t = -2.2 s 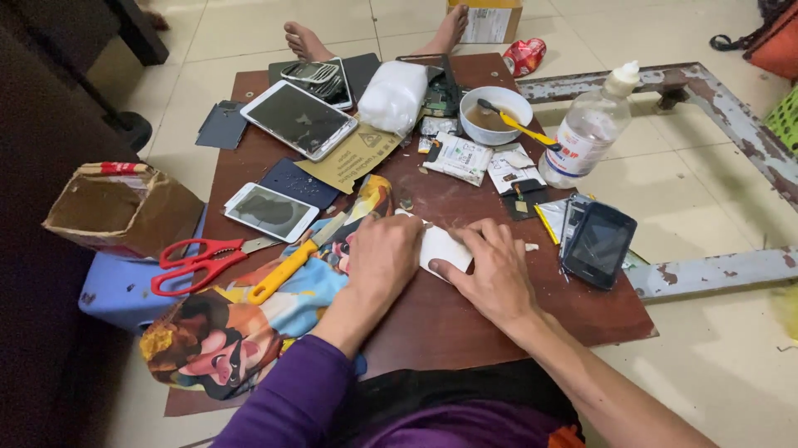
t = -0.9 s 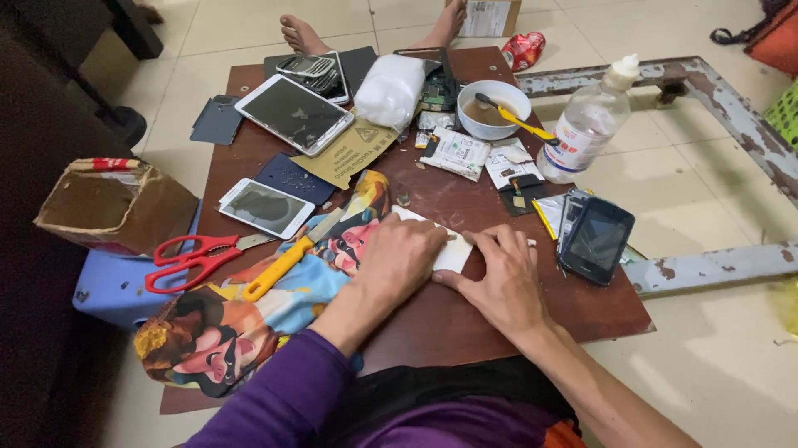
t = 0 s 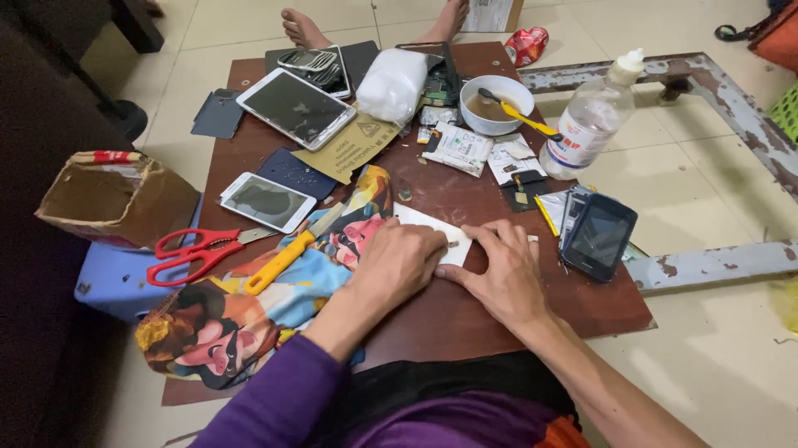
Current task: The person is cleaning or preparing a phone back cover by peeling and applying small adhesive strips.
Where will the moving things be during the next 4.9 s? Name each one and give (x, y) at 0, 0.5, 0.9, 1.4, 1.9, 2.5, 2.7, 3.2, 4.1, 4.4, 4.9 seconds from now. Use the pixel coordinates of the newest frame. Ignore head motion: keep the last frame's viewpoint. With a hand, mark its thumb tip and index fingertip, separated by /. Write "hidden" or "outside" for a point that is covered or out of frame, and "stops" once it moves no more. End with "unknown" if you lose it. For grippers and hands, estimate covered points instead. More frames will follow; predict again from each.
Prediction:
small metal tweezers with cotton wad: (449, 245) (455, 235) (456, 231) (454, 235) (450, 246) (447, 242) (448, 229) (427, 234) (444, 251) (443, 252) (440, 246)
left hand: (437, 249)/(431, 257) (452, 245)/(438, 249) (451, 243)/(438, 247) (458, 268)/(434, 251) (443, 248)/(437, 257) (446, 257)/(431, 258) (445, 238)/(434, 245) (431, 238)/(431, 228) (447, 255)/(442, 251) (448, 258)/(444, 256) (447, 247)/(443, 250)
right hand: (439, 271)/(465, 231) (444, 272)/(465, 230) (442, 273)/(463, 230) (444, 272)/(463, 229) (444, 273)/(463, 230) (440, 270)/(462, 229) (440, 271)/(462, 230) (434, 270)/(461, 225) (476, 249)/(473, 238) (469, 257)/(470, 237) (450, 265)/(466, 231)

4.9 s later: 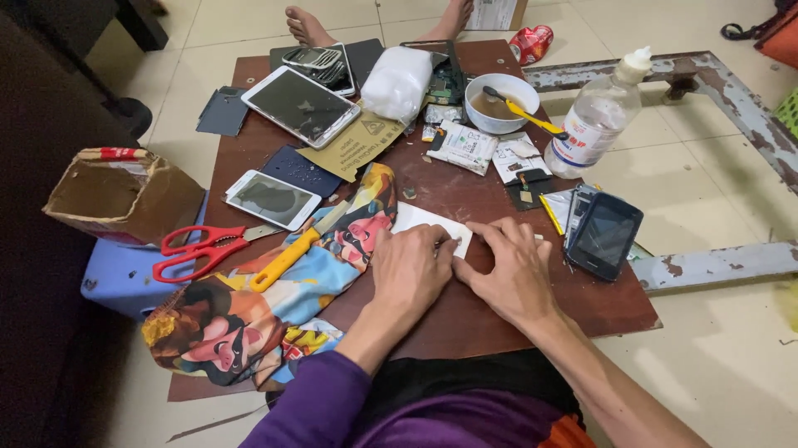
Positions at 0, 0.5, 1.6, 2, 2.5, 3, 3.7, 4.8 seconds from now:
small metal tweezers with cotton wad: (444, 244) (445, 236) (439, 240) (443, 240) (430, 227) (426, 231) (448, 228) (437, 242)
left hand: (451, 244)/(447, 248) (453, 240)/(450, 243) (451, 241)/(449, 238) (451, 242)/(450, 238) (440, 227)/(435, 224) (433, 235)/(427, 233) (449, 234)/(447, 236) (446, 242)/(443, 249)

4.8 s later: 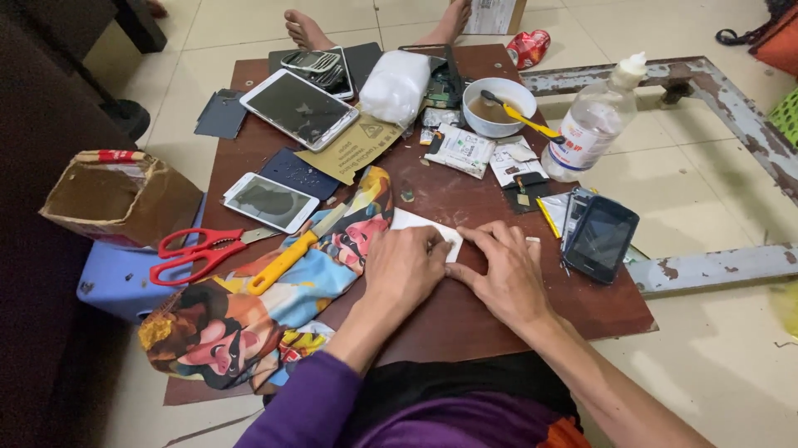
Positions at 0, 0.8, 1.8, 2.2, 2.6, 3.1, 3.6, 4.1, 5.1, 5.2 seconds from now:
white phone back cover: (426, 238) (425, 238) (425, 234) (426, 233) (413, 232) (414, 236) (410, 232) (440, 231) stops
small metal tweezers with cotton wad: (435, 245) (436, 239) (444, 236) (446, 235) (421, 227) (409, 221) (365, 216) (389, 226) (399, 239) (399, 239)
left hand: (443, 245)/(441, 252) (441, 244)/(439, 241) (451, 240)/(449, 242) (453, 239)/(451, 241) (430, 230)/(428, 234) (411, 225)/(410, 226) (364, 219)/(361, 221) (388, 226)/(388, 230) (401, 246)/(399, 246) (402, 246)/(399, 247)
right hand: (447, 268)/(460, 233) (444, 267)/(460, 231) (447, 277)/(463, 234) (447, 277)/(463, 234) (438, 266)/(459, 242) (438, 261)/(435, 262) (434, 258)/(435, 258) (454, 240)/(457, 219) (427, 248)/(435, 217) (425, 248)/(433, 218)

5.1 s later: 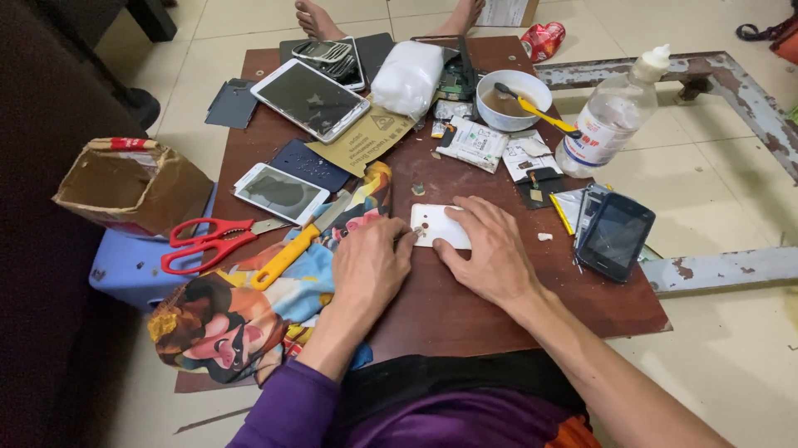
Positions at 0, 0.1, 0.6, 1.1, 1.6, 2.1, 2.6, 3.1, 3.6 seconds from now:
right hand: (438, 242)/(447, 211) (436, 242)/(445, 212) (434, 242)/(446, 212) (435, 243)/(445, 211) (442, 233)/(442, 221) (435, 238)/(435, 237) (435, 233)/(439, 236) stops

